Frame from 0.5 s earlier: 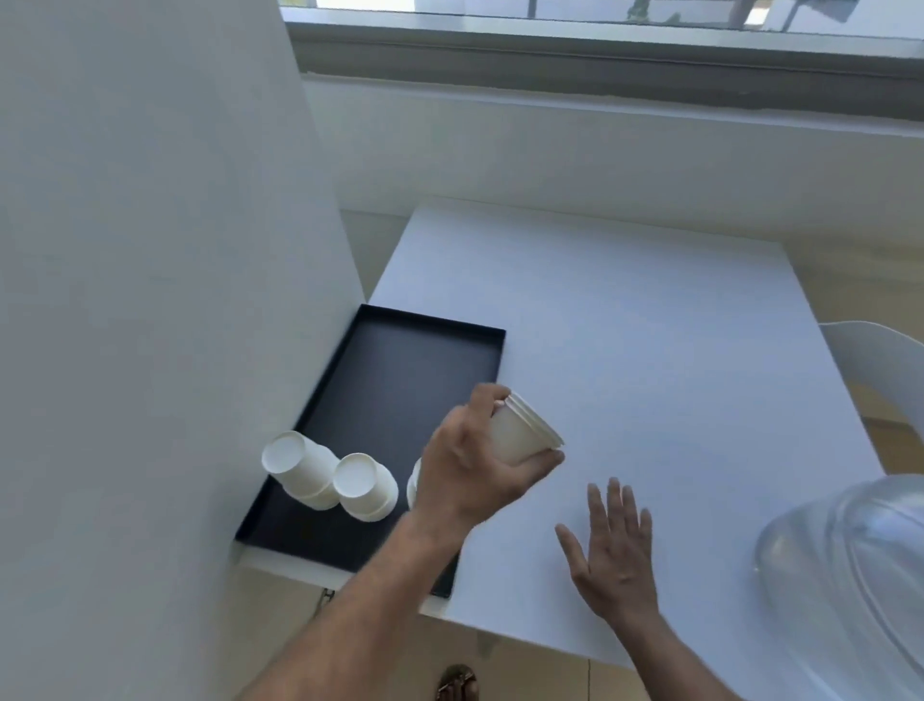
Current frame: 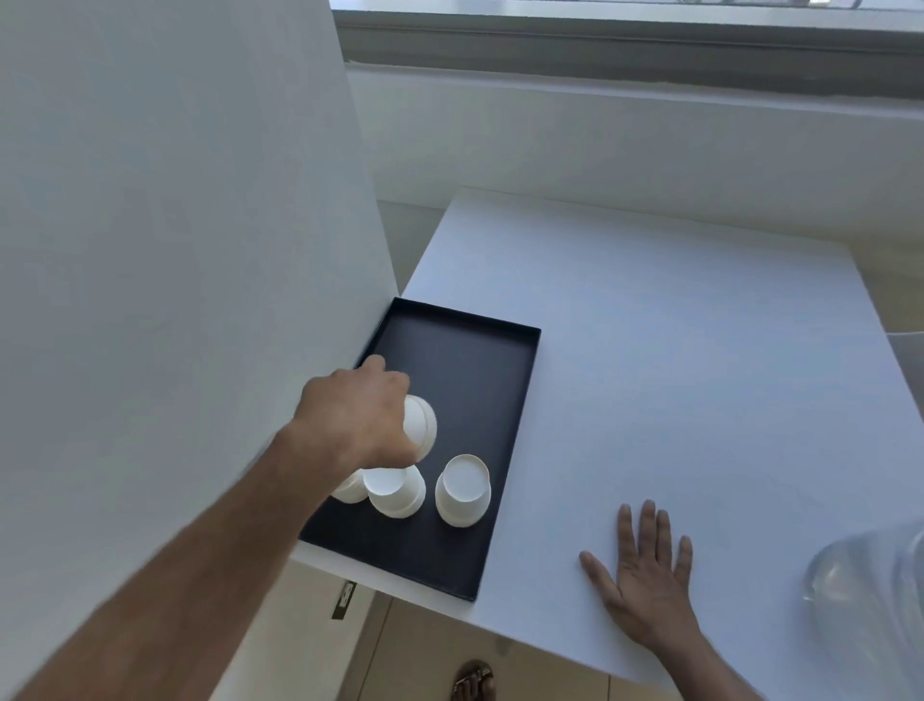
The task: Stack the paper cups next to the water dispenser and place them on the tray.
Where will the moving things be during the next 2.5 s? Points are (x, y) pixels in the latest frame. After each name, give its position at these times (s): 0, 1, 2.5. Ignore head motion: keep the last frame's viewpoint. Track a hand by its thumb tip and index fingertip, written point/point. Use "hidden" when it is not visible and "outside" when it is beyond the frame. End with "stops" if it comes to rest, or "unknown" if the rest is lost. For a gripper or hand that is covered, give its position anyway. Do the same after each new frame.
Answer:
stack of white paper cups: (409, 428) (403, 481) (389, 480)
left hand: (404, 441)/(393, 404) (385, 475)/(396, 459) (632, 493)/(610, 417)
right hand: (589, 554)/(634, 507) (588, 557)/(633, 507) (683, 519)/(751, 477)

